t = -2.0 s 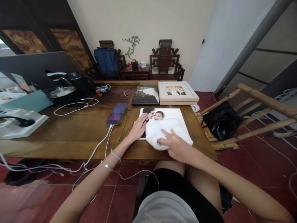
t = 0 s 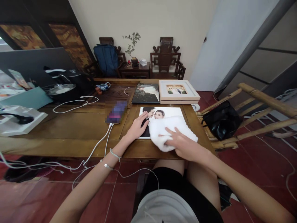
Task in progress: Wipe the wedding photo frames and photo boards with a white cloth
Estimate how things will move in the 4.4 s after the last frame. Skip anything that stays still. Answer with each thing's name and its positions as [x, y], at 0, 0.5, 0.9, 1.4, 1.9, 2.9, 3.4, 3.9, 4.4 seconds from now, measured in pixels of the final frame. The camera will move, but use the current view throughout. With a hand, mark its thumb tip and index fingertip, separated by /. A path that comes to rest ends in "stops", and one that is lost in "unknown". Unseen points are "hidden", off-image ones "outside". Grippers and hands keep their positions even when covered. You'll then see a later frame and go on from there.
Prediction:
white fluffy cloth: [171, 132] [155, 106] [161, 106] [185, 127] [176, 113] [183, 137] [169, 106] [176, 132] [167, 114]
right hand: [179, 145]/[162, 145] [154, 113]/[146, 111] [163, 111]/[155, 111] [193, 140]/[177, 136] [185, 122]/[172, 121] [194, 151]/[175, 149] [173, 111]/[162, 110] [183, 147]/[165, 143] [170, 124]/[157, 122]

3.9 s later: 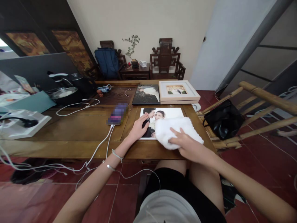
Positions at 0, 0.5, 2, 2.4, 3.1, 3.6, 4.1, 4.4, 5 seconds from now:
white fluffy cloth: [177, 132] [167, 114] [162, 106] [170, 135] [155, 119] [178, 129] [155, 107] [159, 107] [185, 131]
left hand: [149, 122]/[151, 116] [149, 122]/[151, 116] [145, 121]/[149, 114] [145, 121]/[149, 115] [136, 114]/[142, 109] [147, 121]/[149, 114] stops
right hand: [184, 147]/[166, 143] [170, 124]/[158, 123] [160, 115]/[153, 112] [174, 149]/[158, 145] [151, 129]/[143, 127] [182, 142]/[168, 141] [151, 113]/[147, 115] [159, 111]/[152, 112] [193, 145]/[176, 142]

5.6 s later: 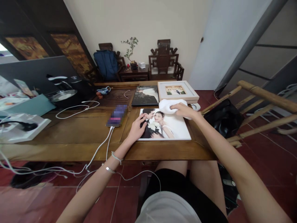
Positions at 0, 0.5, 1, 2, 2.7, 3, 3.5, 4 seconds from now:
white fluffy cloth: [174, 107] [182, 129] [175, 108] [174, 113] [183, 133] [180, 127] [175, 109] [183, 136]
right hand: [179, 113]/[169, 112] [193, 142]/[178, 142] [182, 115]/[171, 115] [182, 120]/[171, 121] [195, 149]/[178, 147] [189, 140]/[174, 138] [181, 118]/[170, 117] [195, 152]/[178, 150]

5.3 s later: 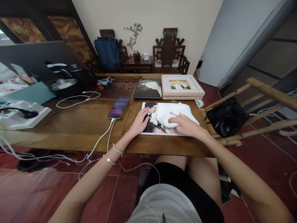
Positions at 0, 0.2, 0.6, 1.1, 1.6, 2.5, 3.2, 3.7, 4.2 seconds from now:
white fluffy cloth: [175, 115] [171, 103] [175, 122] [169, 112] [167, 105] [164, 102] [171, 134] [169, 108] [169, 132]
right hand: [180, 126]/[166, 125] [173, 111]/[164, 111] [179, 135]/[163, 131] [173, 122]/[160, 121] [167, 113]/[159, 113] [161, 112]/[154, 109] [177, 149]/[160, 145] [167, 118]/[156, 115] [177, 146]/[162, 148]

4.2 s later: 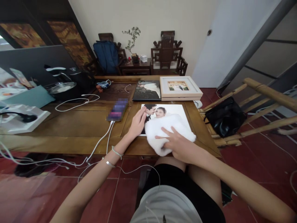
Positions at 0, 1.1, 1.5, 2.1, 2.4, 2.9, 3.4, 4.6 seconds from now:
white fluffy cloth: [168, 133] [160, 103] [185, 115] [179, 111] [177, 103] [186, 132] [174, 106] [170, 110]
left hand: [145, 113]/[148, 108] [149, 118]/[152, 113] stops
right hand: [176, 147]/[161, 149] [162, 110]/[155, 110] [191, 128]/[178, 123] [186, 119]/[174, 118] [181, 106]/[171, 106] [196, 147]/[179, 146] [179, 114]/[168, 112] [173, 118]/[162, 118]

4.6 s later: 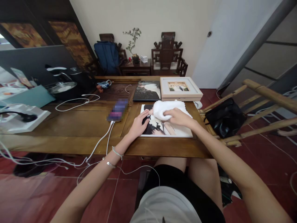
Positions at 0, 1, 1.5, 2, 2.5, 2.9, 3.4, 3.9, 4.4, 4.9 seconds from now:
white fluffy cloth: [170, 111] [169, 127] [164, 102] [170, 134] [164, 105] [156, 126] [185, 115] [151, 104] [182, 108] [185, 132]
left hand: [149, 119]/[151, 113] [148, 118]/[151, 111] [148, 119]/[150, 112] [147, 118]/[150, 112] [146, 115]/[149, 110] [134, 109]/[141, 104] [149, 119]/[153, 114] stops
right hand: [173, 119]/[162, 119] [174, 139]/[159, 137] [163, 109]/[155, 107] [174, 147]/[159, 143] [162, 114]/[154, 113] [159, 138]/[147, 140] [187, 126]/[174, 122] [150, 110]/[144, 111] [185, 116]/[175, 114] [194, 147]/[177, 145]

